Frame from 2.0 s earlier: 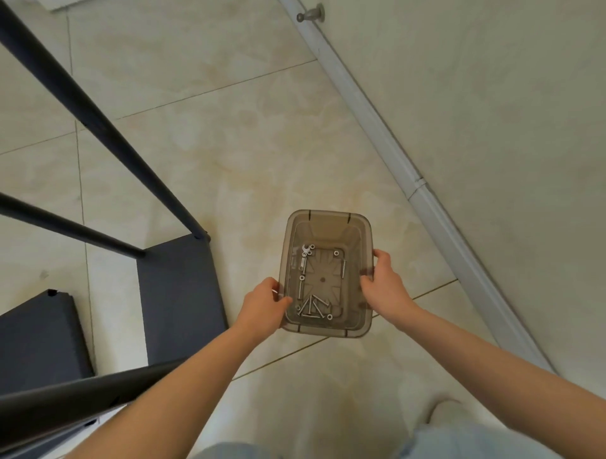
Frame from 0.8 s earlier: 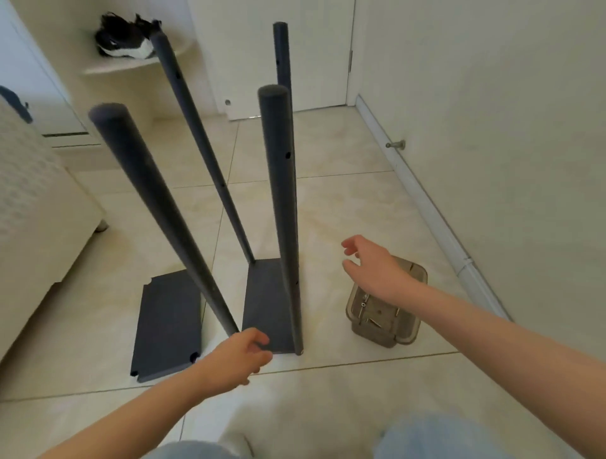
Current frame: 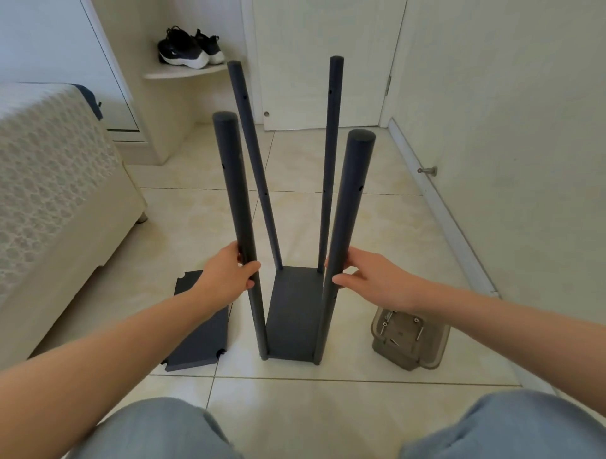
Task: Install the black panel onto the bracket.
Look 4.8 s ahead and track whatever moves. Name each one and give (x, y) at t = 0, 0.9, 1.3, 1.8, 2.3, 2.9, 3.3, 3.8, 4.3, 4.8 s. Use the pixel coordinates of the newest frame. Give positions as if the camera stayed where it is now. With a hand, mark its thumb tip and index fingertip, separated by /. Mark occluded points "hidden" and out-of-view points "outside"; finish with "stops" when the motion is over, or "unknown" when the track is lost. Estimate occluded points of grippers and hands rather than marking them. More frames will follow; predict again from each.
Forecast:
black four-post rack frame with base: (294, 310) (290, 310) (297, 306) (300, 303) (295, 307) (299, 304) (299, 298) (300, 302) stops
left hand: (257, 260)/(249, 247) (233, 222)/(229, 210) (232, 248)/(228, 223) (266, 268)/(267, 259) (228, 234)/(225, 221) (229, 212)/(228, 216) (226, 212)/(228, 212) (236, 221)/(232, 224) (203, 285)/(202, 268) (173, 347)/(170, 348)
right hand: (331, 274)/(327, 258) (239, 252)/(245, 241) (280, 256)/(285, 244) (370, 219)/(387, 200) (367, 217)/(383, 199) (361, 211)/(372, 196) (351, 198)/(363, 188) (366, 216)/(377, 206) (353, 298)/(365, 305) (254, 333)/(259, 339)

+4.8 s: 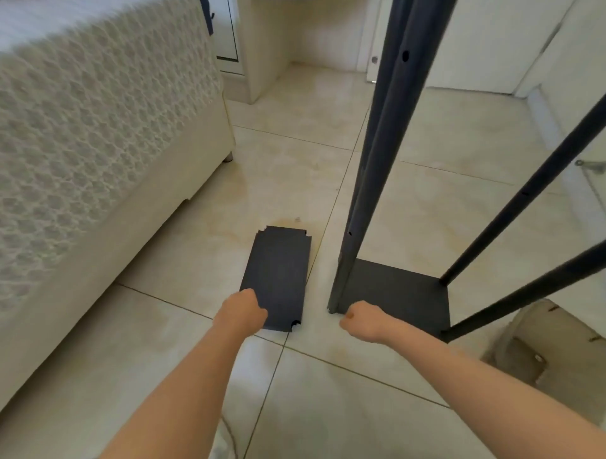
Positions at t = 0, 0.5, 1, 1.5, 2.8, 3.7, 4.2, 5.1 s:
black shelf panel with notched corners: (276, 276) (276, 275) (276, 276) (273, 274) (269, 197) (352, 137) outside outside
left hand: (255, 309)/(252, 309) (259, 309)/(245, 302) (264, 308)/(244, 297) (244, 286)/(243, 298) (188, 109)/(184, 122) (133, 1)/(148, 41) unknown
right hand: (346, 322)/(353, 332) (301, 321)/(311, 309) (290, 321)/(295, 315) (291, 295)/(293, 295) (364, 199)/(350, 201) outside unknown

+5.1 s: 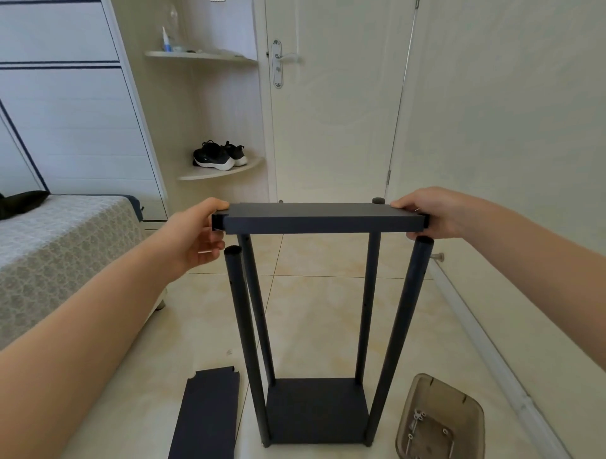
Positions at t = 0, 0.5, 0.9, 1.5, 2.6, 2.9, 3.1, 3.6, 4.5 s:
black shelf panel with notched corners: (319, 216) (327, 225) (327, 229) (323, 232) (322, 258) (323, 259) (325, 260) (318, 264) (319, 281)
left hand: (231, 204)/(233, 219) (243, 219)/(245, 233) (246, 223)/(249, 238) (243, 222)/(246, 238) (244, 253)/(245, 262) (246, 253)/(246, 263) (248, 255)/(248, 263) (242, 263)/(245, 272) (241, 289)/(253, 293)
right hand: (393, 209)/(391, 214) (393, 213)/(392, 218) (392, 213)/(390, 219) (386, 217)/(390, 225) (391, 239)/(386, 245) (408, 238)/(393, 248) (413, 239)/(395, 247) (412, 244)/(392, 246) (401, 258)/(388, 261)

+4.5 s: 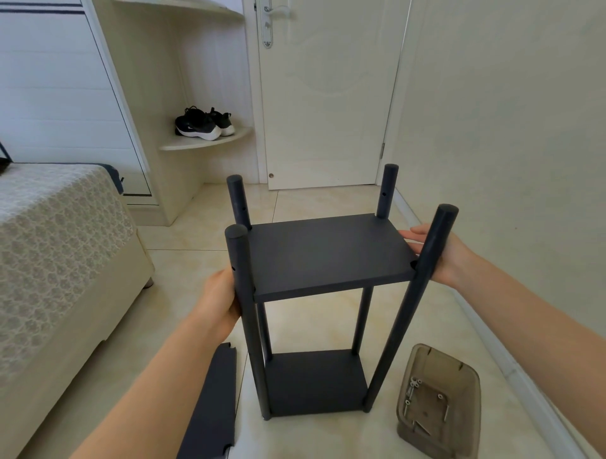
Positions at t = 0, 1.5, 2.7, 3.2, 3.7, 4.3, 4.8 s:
black four-post rack frame with base: (315, 381) (315, 381) (317, 390) (324, 402) (322, 394) (318, 403) (315, 407)
black shelf panel with notched corners: (327, 254) (324, 297) (326, 312) (324, 313) (305, 309) (307, 317) (308, 319)
left hand: (242, 263)/(256, 267) (253, 302)/(266, 308) (261, 324)/(272, 326) (273, 336)/(283, 337) (287, 347)/(292, 340) (295, 360)/(295, 346) (290, 353)/(288, 341)
right hand: (413, 228)/(398, 232) (391, 280)/(383, 283) (408, 341)/(409, 342) (344, 349)/(345, 344) (329, 332)/(328, 322) (333, 338)/(332, 325) (330, 341)/(332, 329)

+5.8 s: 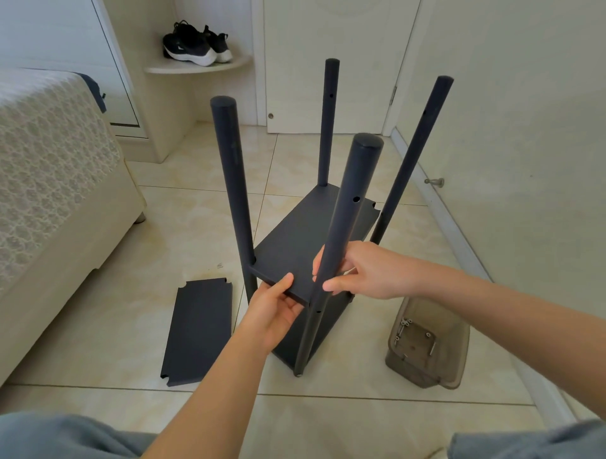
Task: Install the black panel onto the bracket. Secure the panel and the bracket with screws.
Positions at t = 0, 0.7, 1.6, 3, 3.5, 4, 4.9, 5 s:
translucent brown plastic box of hardware: (427, 341) (427, 341) (432, 333) (379, 358) stops
black four-post rack frame with base: (314, 326) (331, 321) (319, 336) stops
black shelf panel with notched corners: (305, 238) (323, 227) (327, 234) stops
left hand: (296, 276)/(292, 264) (329, 268)/(326, 253) (330, 277)/(326, 261) stops
right hand: (318, 281)/(313, 276) (361, 256)/(354, 248) (391, 342)/(403, 352) (358, 386)/(358, 386) (362, 387)/(362, 389) (366, 383)/(367, 383) (376, 314)/(377, 308) (372, 313)/(373, 308)

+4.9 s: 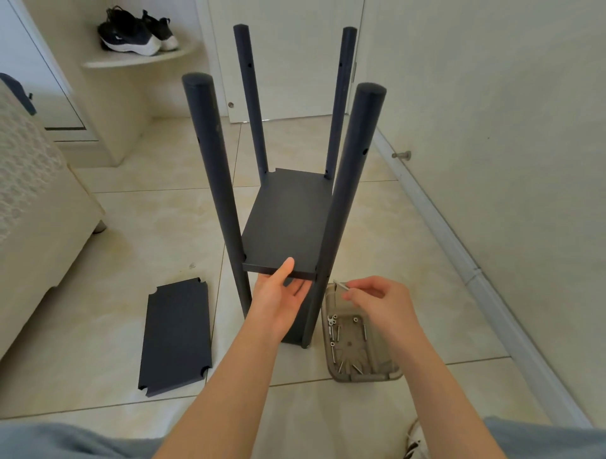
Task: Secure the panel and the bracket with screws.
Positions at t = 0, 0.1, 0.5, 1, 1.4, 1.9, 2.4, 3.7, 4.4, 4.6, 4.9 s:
small silver screw: (343, 286) (337, 285) (333, 282) (331, 281) (329, 280) (328, 279) stops
right hand: (344, 292)/(344, 286) (340, 291)/(340, 286) (334, 287)/(336, 281) (332, 287)/(332, 278) (332, 284)/(330, 277) (330, 280)/(328, 273) (325, 279)/(325, 273) (329, 274)/(329, 273) (327, 277)/(328, 275) stops

